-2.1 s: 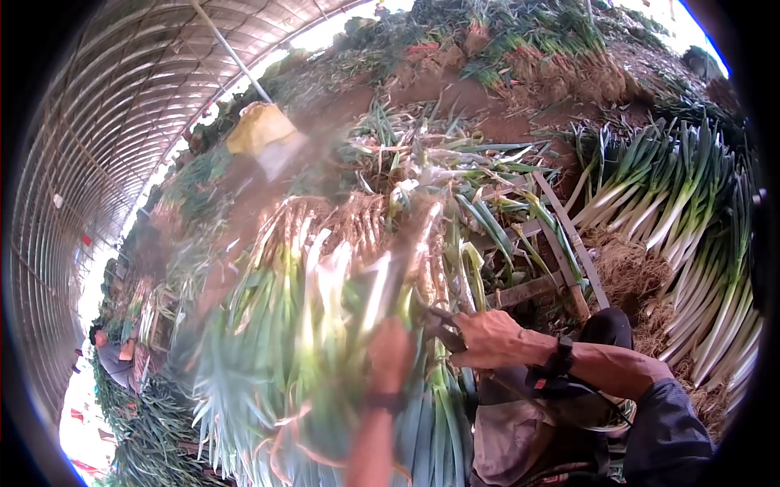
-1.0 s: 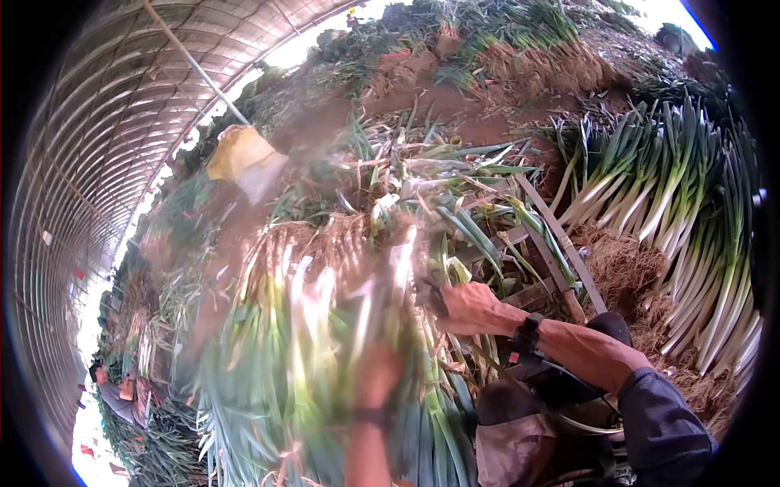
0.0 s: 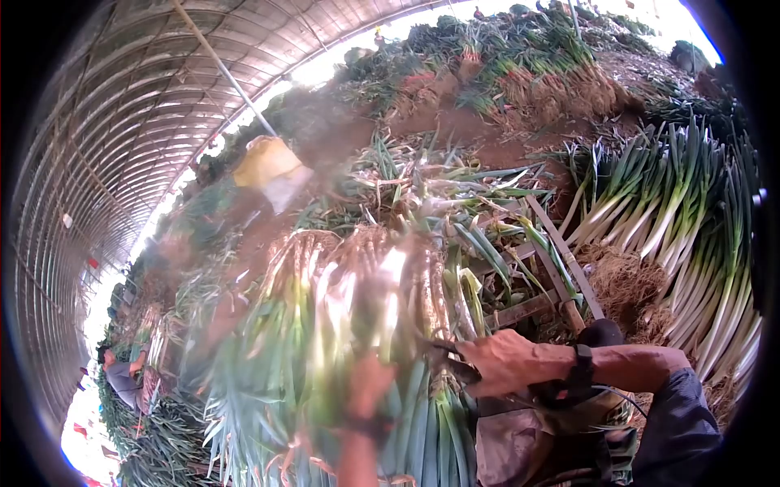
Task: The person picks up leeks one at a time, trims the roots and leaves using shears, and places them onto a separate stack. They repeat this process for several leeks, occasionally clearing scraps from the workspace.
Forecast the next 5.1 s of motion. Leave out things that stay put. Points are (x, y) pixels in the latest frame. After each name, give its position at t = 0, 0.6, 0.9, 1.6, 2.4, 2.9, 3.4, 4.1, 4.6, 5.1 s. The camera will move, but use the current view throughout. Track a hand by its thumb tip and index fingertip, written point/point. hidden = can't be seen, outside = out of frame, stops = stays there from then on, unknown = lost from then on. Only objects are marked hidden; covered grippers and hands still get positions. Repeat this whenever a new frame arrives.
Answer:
dark handheld trimming tool: (453, 360) (484, 353) (489, 381) (463, 333) (453, 294) (507, 370) (501, 356) (475, 373) (474, 386) (472, 380)
long green and white leek: (384, 341) (335, 347) (348, 341) stops
long green and white leek: hidden hidden hidden (428, 337) (428, 334) (427, 329) (362, 321) (374, 330) stops
long green and white leek: hidden hidden hidden hidden hidden hidden hidden (412, 338) (401, 350) (405, 348)
left hand: (394, 365)/(377, 350) (345, 364)/(328, 353) (380, 372)/(366, 354) (440, 358)/(426, 362) (447, 346)/(421, 356) (432, 353)/(430, 342) (364, 359)/(359, 337) (435, 368)/(421, 348) (404, 372)/(388, 352) (390, 367)/(385, 355)
right hand: (462, 372)/(444, 358) (496, 378)/(476, 339) (503, 408)/(489, 374) (473, 349)/(460, 322) (466, 312)/(455, 291) (523, 390)/(499, 348) (520, 387)/(496, 341) (484, 386)/(467, 365) (492, 400)/(471, 383) (486, 401)/(470, 375)

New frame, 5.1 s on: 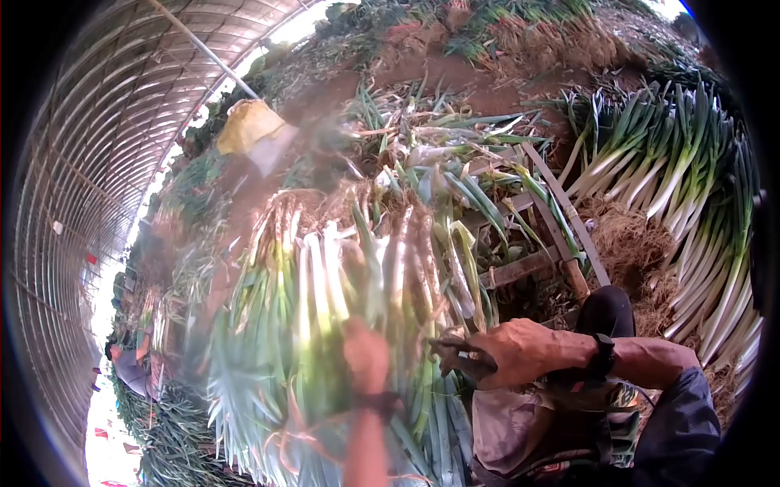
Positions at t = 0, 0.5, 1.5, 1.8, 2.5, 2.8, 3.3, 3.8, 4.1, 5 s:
dark handheld trimming tool: (463, 356) (436, 358) (433, 306) (428, 277) (432, 264) (454, 330) (473, 346) (455, 346) (445, 322) (440, 302)
long green and white leek: (392, 314) (392, 316) (397, 309) (398, 301) (395, 296) (377, 304) (362, 322) (389, 302) stops
left hand: (377, 336)/(371, 323) (394, 341)/(392, 335) (402, 336)/(390, 334) (407, 334)/(391, 335) (404, 331)/(388, 331) (384, 331)/(370, 327) (359, 337)/(332, 322) (421, 343)/(417, 338) (421, 334)/(410, 336) (439, 329)/(419, 334)
right hand: (478, 381)/(460, 349) (451, 382)/(434, 362) (440, 317)/(431, 295) (441, 298)/(425, 266) (442, 278)/(437, 267) (466, 341)/(433, 316) (482, 364)/(467, 330) (474, 356)/(453, 345) (464, 336)/(443, 329) (459, 321)/(438, 300)

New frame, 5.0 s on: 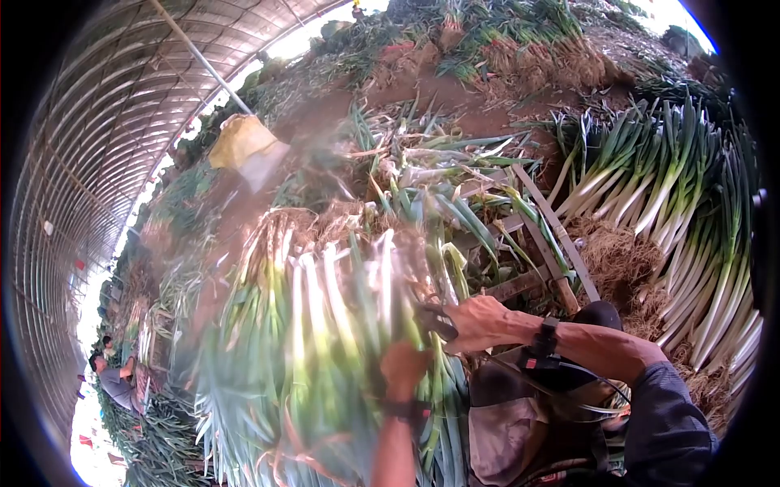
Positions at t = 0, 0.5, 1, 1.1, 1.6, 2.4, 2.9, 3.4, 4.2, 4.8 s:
dark handheld trimming tool: (435, 321) (417, 290) (466, 341) (473, 348) (489, 340) (502, 406) (482, 380) (488, 365) (463, 336) (449, 320)
slender green and white leek: hidden hidden hidden hidden hidden (431, 373) (437, 372) (445, 371) (445, 361) (421, 344)
left hand: (433, 349)/(412, 353) (430, 337)/(412, 341) (423, 338)/(404, 343) (422, 340)/(402, 345) (415, 349)/(398, 340) (444, 392)/(426, 392) (442, 389)/(431, 391) (455, 379)/(439, 379) (455, 367)/(444, 364) (431, 339)/(428, 341)
right hand: (455, 341)/(433, 320) (430, 306)/(418, 292) (465, 357)/(445, 330) (475, 366)/(453, 334) (501, 365)/(477, 333) (520, 439)/(504, 399) (506, 401)/(481, 377) (509, 391)/(498, 364) (476, 360)/(461, 335) (458, 342)/(433, 319)

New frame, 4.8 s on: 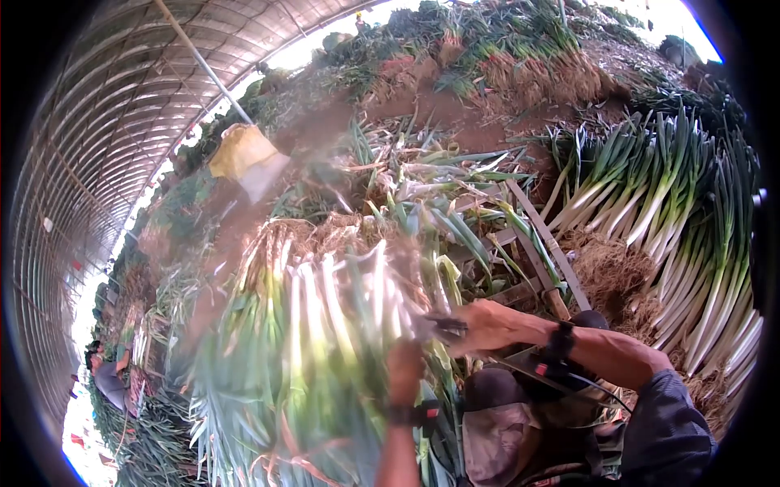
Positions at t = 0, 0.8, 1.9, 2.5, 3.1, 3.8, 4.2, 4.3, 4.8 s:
dark handheld trimming tool: (441, 328) (485, 324) hidden hidden hidden hidden hidden hidden hidden
slender green and white leek: (414, 353) (420, 403) (339, 341) (203, 356) hidden outside hidden hidden hidden
left hand: (425, 348)/(421, 350) (422, 410)/(430, 407) (330, 316)/(333, 297) (169, 308)/(186, 298) unknown
right hand: (450, 349)/(426, 327) (493, 349)/(489, 304) (388, 437)/(382, 414) (412, 484)/(423, 469) (513, 435)/(526, 433) (473, 156)/(465, 161) (477, 178)/(468, 171) (476, 181)/(469, 171) (470, 168)/(462, 165)

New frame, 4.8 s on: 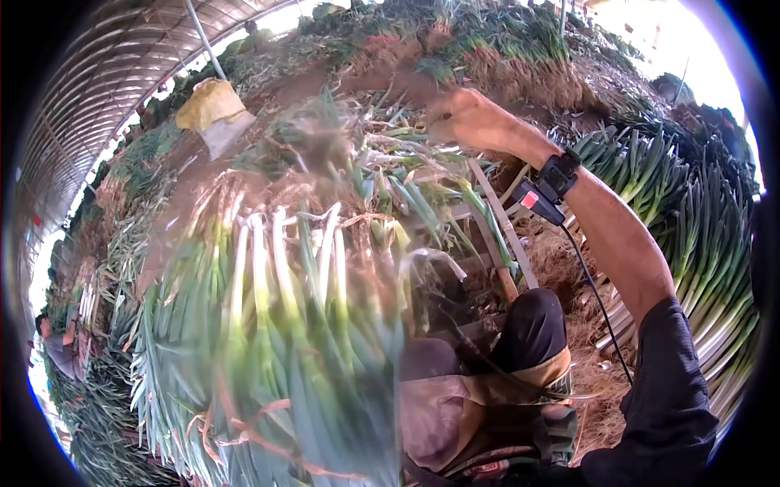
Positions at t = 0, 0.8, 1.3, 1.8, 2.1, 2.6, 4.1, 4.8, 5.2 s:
dark handheld trimming tool: hidden hidden hidden hidden (436, 305) (448, 303) (407, 291) (409, 256) (464, 291)
long green and white leek: hidden hidden hidden hidden hidden (380, 318) (376, 307) (391, 289) (417, 306)
left hand: (326, 383)/(320, 380) (315, 382)/(309, 381) (270, 406)/(265, 405) (251, 442)/(247, 437) (373, 374)/(369, 369) (376, 348)/(365, 336) (377, 334)/(364, 323) (392, 313)/(380, 304) (414, 320)/(401, 310)
right hand: (437, 123)/(429, 122) (422, 67)/(416, 73) (399, 58)/(396, 52) (450, 277)/(458, 267) (466, 329)/(465, 315) (457, 327)/(470, 303) (419, 309)/(424, 295) (416, 271)/(415, 257) (478, 323)/(483, 302)

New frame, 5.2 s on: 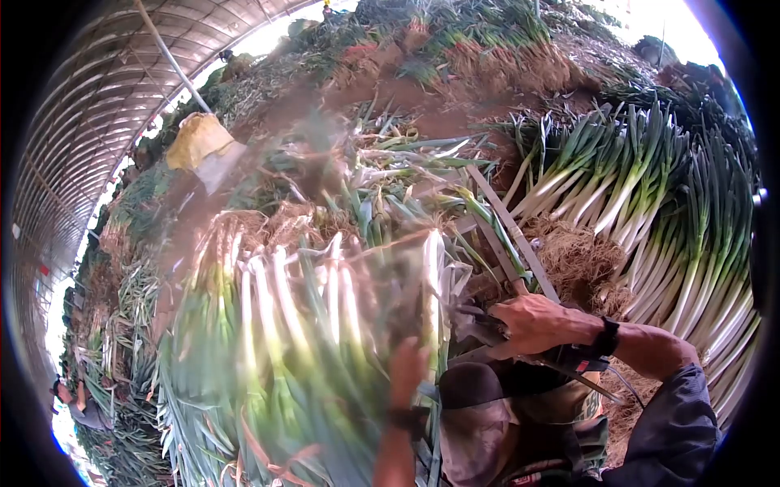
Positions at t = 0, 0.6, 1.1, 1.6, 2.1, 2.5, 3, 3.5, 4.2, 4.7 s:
dark handheld trimming tool: (479, 324) (464, 330) (434, 369) (428, 368) (415, 342) (399, 320) (408, 321) (392, 296) (474, 308) hidden
long green and white leek: hidden hidden (383, 352) (382, 353) (382, 344) (380, 335) (388, 335) (390, 335) (390, 338) (391, 331)
left hand: (431, 347)/(417, 338) (423, 356)/(423, 352) (406, 372)/(393, 362) (394, 362)/(377, 358) (397, 363)/(385, 356) (392, 345)/(389, 344) (396, 350)/(389, 346) (399, 355)/(394, 349) (404, 356)/(390, 350) (400, 350)/(387, 347)
right hand: (496, 357)/(500, 331) (476, 365)/(497, 335) (463, 385)/(464, 369) (449, 380)/(433, 369) (436, 355)/(440, 347) (424, 332)/(423, 327) (424, 334)/(419, 315) (415, 314)/(400, 293) (495, 332)/(505, 311) (432, 327)/(440, 322)

